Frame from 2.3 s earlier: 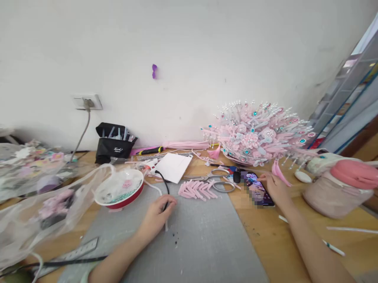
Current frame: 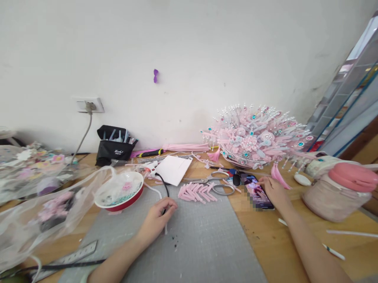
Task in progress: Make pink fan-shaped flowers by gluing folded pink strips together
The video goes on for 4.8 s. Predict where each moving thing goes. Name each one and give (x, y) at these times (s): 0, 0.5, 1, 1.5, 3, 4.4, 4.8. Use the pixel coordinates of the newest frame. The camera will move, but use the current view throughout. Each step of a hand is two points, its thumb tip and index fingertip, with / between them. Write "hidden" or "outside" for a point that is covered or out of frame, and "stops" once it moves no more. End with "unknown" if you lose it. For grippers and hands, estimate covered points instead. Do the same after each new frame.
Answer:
smartphone: (258, 193) (251, 190) (257, 192) stops
left hand: (175, 205)/(177, 211) (178, 208)/(180, 212) (178, 196)/(179, 198) (179, 195)/(178, 197) (185, 199)/(182, 198) (184, 202)/(184, 200) (186, 203)/(185, 202)
right hand: (265, 179)/(258, 183) (246, 181)/(244, 184) (188, 200)/(185, 199) (191, 202)/(189, 205) (187, 196)/(186, 202) (192, 204)/(185, 204) (191, 194)/(191, 205)

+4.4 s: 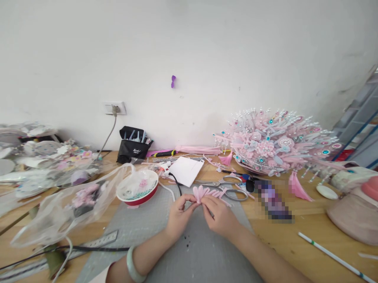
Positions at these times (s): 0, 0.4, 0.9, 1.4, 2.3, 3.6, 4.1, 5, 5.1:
pink fan-shaped flower of looped strips: (199, 193) (202, 195) (202, 198) stops
left hand: (197, 204)/(197, 201) (198, 204)/(197, 203) (201, 207)/(200, 206) (204, 206)/(198, 205) (206, 209)/(199, 208) (203, 211)/(201, 214) stops
right hand: (205, 206)/(198, 206) (204, 196)/(204, 207) (208, 192)/(208, 199) (208, 195)/(204, 197) (209, 194)/(206, 195) (206, 192)/(205, 198) (206, 194)/(206, 199) (204, 197)/(205, 203) (204, 197)/(206, 203)

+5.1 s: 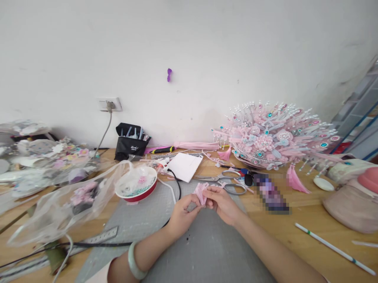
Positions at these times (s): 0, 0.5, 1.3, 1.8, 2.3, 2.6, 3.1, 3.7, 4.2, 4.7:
pink fan-shaped flower of looped strips: (201, 193) (201, 193) (204, 199) (202, 201) (203, 202) (202, 195) (200, 194) (200, 194) (198, 192) (197, 190)
left hand: (201, 205)/(199, 209) (201, 204)/(199, 207) (206, 208)/(193, 205) (204, 206)/(189, 199) (207, 209)/(191, 202) (203, 201)/(189, 199) (199, 201)/(188, 201) (199, 201)/(196, 202) (198, 199)/(197, 200) (196, 199)/(195, 200)
right hand: (203, 192)/(205, 198) (203, 191)/(204, 195) (201, 198)/(204, 202) (203, 196)/(204, 198) (201, 196)/(201, 202) (202, 193)/(200, 190) (204, 190)/(203, 196) (202, 192)/(202, 199) stops

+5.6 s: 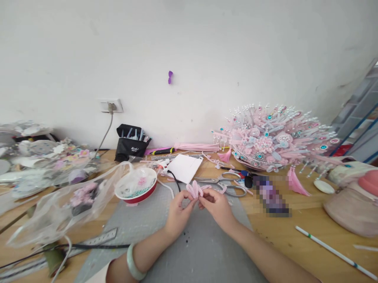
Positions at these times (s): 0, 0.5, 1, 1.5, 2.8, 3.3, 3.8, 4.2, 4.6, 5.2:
right hand: (199, 198)/(198, 198) (200, 199)/(198, 207) (203, 203)/(198, 201) (204, 204)/(196, 201) (199, 200)/(197, 203) stops

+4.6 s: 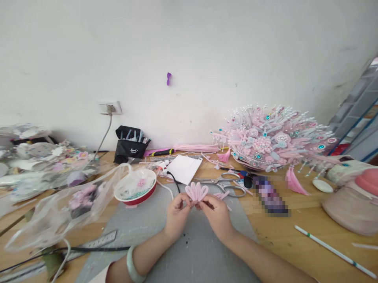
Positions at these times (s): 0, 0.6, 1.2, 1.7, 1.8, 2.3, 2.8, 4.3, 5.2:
pink fan-shaped flower of looped strips: (197, 193) (195, 192) (184, 184) (188, 187) (186, 187) (193, 198) (193, 196) (194, 197) (197, 196)
folded pink strip: hidden hidden (215, 196) (212, 190) (209, 187) hidden hidden hidden hidden
left hand: (195, 201)/(189, 207) (194, 200)/(190, 206) (181, 194)/(179, 202) (185, 195)/(181, 202) (185, 195)/(180, 203) (191, 209)/(187, 220) (189, 208)/(187, 219) (192, 207)/(188, 203) (200, 205)/(202, 209)
right hand: (199, 202)/(196, 207) (198, 204)/(194, 206) (212, 198)/(215, 199) (211, 198)/(212, 200) (207, 194)/(208, 198) (200, 213)/(194, 211) (199, 202)/(197, 206) stops

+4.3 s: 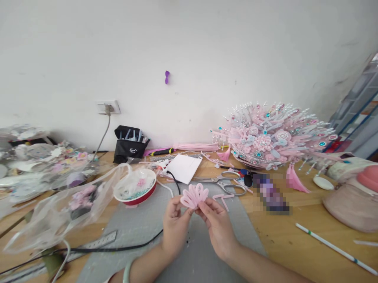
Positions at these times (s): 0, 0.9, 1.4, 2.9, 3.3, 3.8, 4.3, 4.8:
pink fan-shaped flower of looped strips: (194, 197) (197, 196) (197, 197) (195, 198) (194, 196) (178, 184) (186, 189) (193, 194)
folded pink strip: (220, 197) (220, 197) (220, 197) (220, 197) (220, 197) (219, 202) (207, 191) hidden
left hand: (193, 206)/(188, 202) (201, 204)/(203, 208) (200, 206)/(203, 205) (198, 206)/(200, 205) (198, 204)/(200, 202) (182, 190)/(184, 189) (188, 195)/(190, 195) (195, 202)/(197, 200)
right hand: (201, 203)/(197, 202) (201, 201)/(198, 204) (201, 201)/(197, 199) (205, 201)/(201, 204) (202, 201)/(197, 199) (218, 198)/(222, 202) (207, 200)/(205, 202) (204, 210)/(203, 215)

